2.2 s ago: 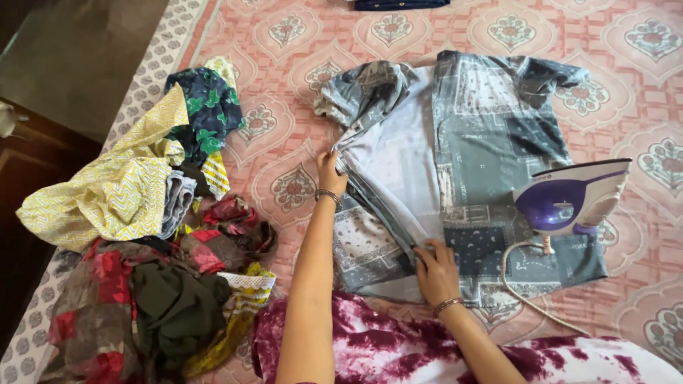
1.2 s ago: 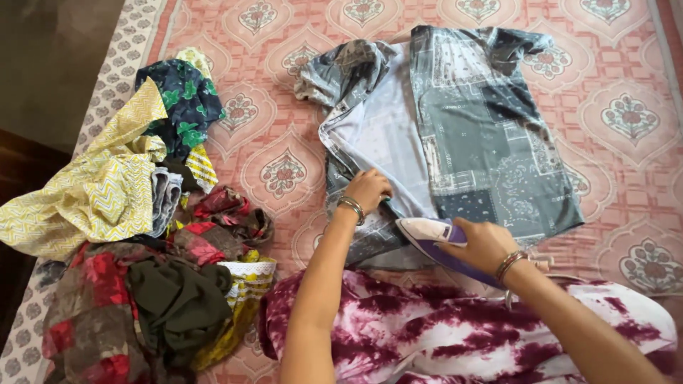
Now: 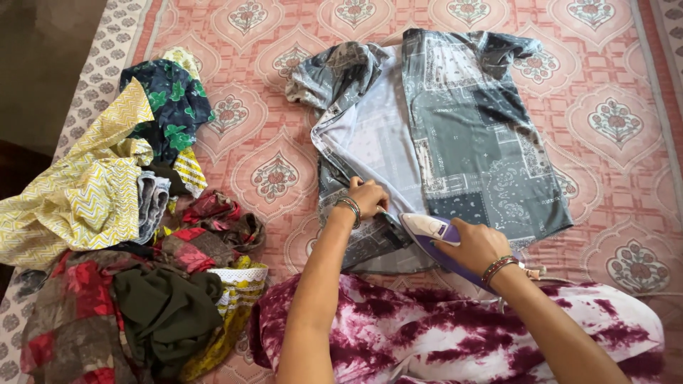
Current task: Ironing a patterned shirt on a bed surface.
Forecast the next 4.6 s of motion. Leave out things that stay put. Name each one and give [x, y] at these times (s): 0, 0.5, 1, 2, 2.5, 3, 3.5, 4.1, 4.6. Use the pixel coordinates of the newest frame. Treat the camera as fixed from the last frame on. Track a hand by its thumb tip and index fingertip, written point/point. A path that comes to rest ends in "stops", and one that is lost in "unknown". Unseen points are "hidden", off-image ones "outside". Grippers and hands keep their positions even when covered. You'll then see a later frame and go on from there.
purple and white iron: [454, 243] [443, 241] [423, 230] [377, 206] [390, 223] [383, 216] [380, 211] [389, 223] [366, 198]
left hand: [382, 213]/[383, 211] [389, 208]/[388, 205] [364, 181]/[367, 184] [336, 176]/[318, 158] [336, 173]/[338, 162] [326, 174]/[326, 160] [342, 175]/[351, 173] [342, 175]/[350, 173] [337, 155]/[335, 152]
right hand: [437, 244]/[454, 226] [425, 240]/[444, 230] [405, 226]/[425, 219] [365, 197]/[383, 191] [377, 215]/[396, 208] [370, 208]/[383, 203] [370, 208]/[388, 193] [380, 220]/[394, 205] [359, 195]/[376, 182]

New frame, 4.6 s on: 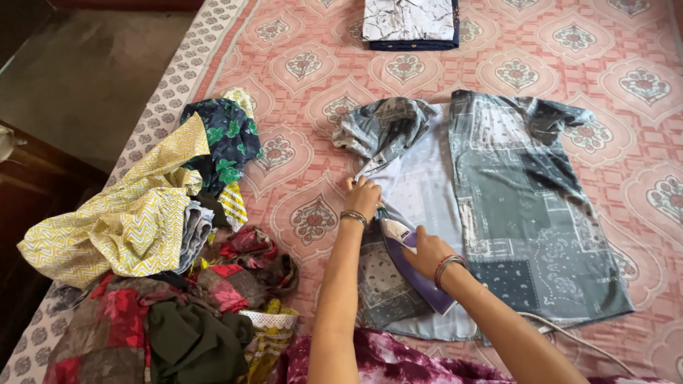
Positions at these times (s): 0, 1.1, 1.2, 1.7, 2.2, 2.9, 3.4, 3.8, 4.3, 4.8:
purple and white iron: [418, 261] [407, 249] [404, 247] [426, 274] [416, 254] [417, 258] [409, 245] [400, 235] [428, 265] [625, 249]
left hand: [381, 203]/[379, 200] [324, 252]/[316, 244] [326, 248]/[317, 240] [321, 243]/[314, 237] [328, 241]/[322, 232] [322, 243]/[316, 237] [325, 239]/[320, 233] [338, 243]/[333, 235] [359, 245]/[358, 241] [403, 295]/[403, 284]
right hand: [404, 251]/[422, 238] [394, 230]/[411, 218] [390, 228]/[407, 216] [413, 256]/[433, 245] [404, 232]/[420, 224] [403, 241]/[418, 227] [395, 226]/[408, 213] [386, 217]/[403, 206] [410, 243]/[424, 232] [630, 254]/[650, 239]

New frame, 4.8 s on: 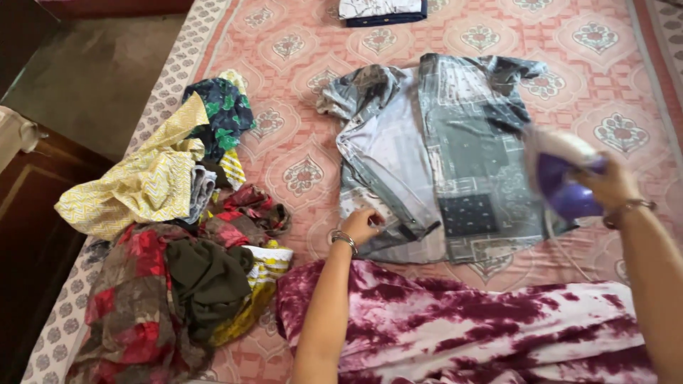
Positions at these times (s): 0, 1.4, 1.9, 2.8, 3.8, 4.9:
grey patchwork-print shirt: [440, 160] [440, 160] [450, 157] [462, 180] [418, 10] [397, 145]
purple and white iron: [566, 173] [632, 167] stops
left hand: [381, 230]/[381, 222] [373, 261]/[370, 224] [402, 258]/[398, 252] [415, 147]/[417, 146] outside [294, 215]/[295, 214]
right hand: [571, 177]/[587, 162] [459, 255]/[438, 231] [455, 210]/[444, 208] [496, 249]/[490, 232] outside [524, 202]/[523, 195]

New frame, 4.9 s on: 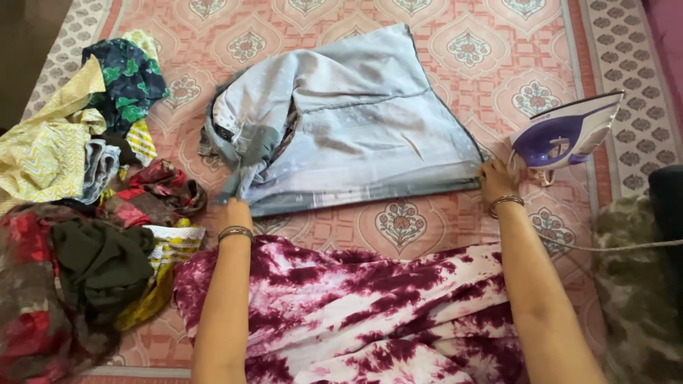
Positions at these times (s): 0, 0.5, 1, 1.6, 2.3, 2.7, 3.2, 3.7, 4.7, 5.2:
grey patchwork-print shirt: [347, 126] [352, 131] [379, 137] [356, 127] [366, 123] [362, 124] [363, 122] [363, 127] [376, 123] [375, 125]
purple and white iron: [563, 134] [563, 134] [512, 157] [424, 194] [387, 192] [363, 192] [361, 192] [494, 170] [370, 199] [367, 201]
left hand: [241, 208]/[243, 207] [255, 219]/[252, 216] [291, 216]/[290, 201] [278, 209]/[277, 206] [277, 205]/[277, 202] [289, 204]/[288, 201] [289, 206]/[291, 200] [294, 214]/[298, 206] [333, 205]/[333, 199] [330, 202]/[328, 198]
right hand: [481, 180]/[480, 173] [523, 173]/[520, 161] unknown

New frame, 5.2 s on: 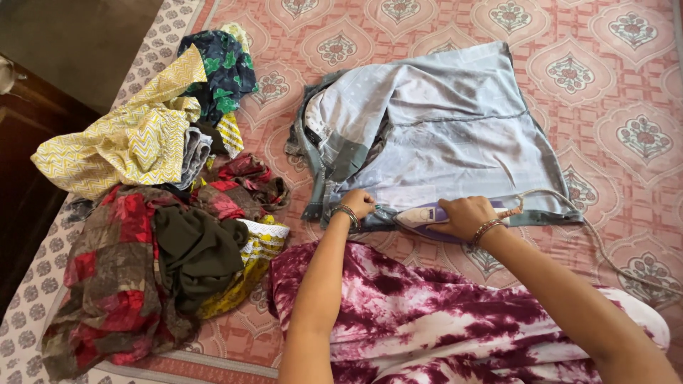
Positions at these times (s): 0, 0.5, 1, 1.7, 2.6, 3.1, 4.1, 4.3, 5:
grey patchwork-print shirt: [433, 139] [427, 138] [429, 141] [418, 148] [423, 146] [434, 140] [426, 145] [430, 146] [427, 138]
purple and white iron: [448, 219] [422, 211] [450, 219] [499, 231] [447, 221] [437, 215] [406, 218] [401, 213] [399, 206]
left hand: [374, 210]/[372, 205] [358, 203]/[355, 204] [354, 204]/[350, 204] [397, 211]/[389, 211] [379, 217]/[374, 212] [344, 205]/[342, 200] [324, 213]/[309, 206] [330, 214]/[313, 206] [315, 202]/[308, 198]
right hand: [429, 226]/[445, 211] [400, 219]/[418, 203] [433, 227]/[449, 212] [479, 237]/[497, 221] [428, 226]/[446, 214] [419, 225]/[435, 207] [387, 228]/[403, 210] [381, 219]/[398, 202] [379, 215]/[398, 200]

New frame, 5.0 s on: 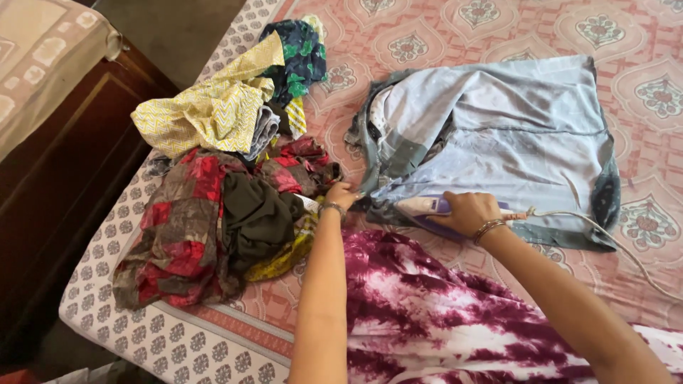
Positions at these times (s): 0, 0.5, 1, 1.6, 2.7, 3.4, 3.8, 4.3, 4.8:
grey patchwork-print shirt: [487, 149] [488, 152] [487, 154] [486, 156] [486, 150] [486, 150] [484, 148] [472, 147] [472, 147]
purple and white iron: [450, 212] [453, 199] [427, 220] [410, 209] [414, 207] [397, 206] [477, 217] outside outside
left hand: [361, 198]/[354, 193] [359, 205]/[349, 200] [361, 201]/[356, 196] [346, 202]/[338, 201] [343, 203]/[334, 197] [339, 199]/[334, 195] [334, 203]/[330, 200] [416, 203]/[416, 194] [488, 243]/[494, 217]
right hand: [428, 218]/[449, 207] [428, 199]/[451, 188] [403, 225]/[422, 212] [386, 211]/[409, 202] [388, 213]/[409, 198] [371, 213]/[391, 199] [447, 219]/[471, 209] [663, 237]/outside outside

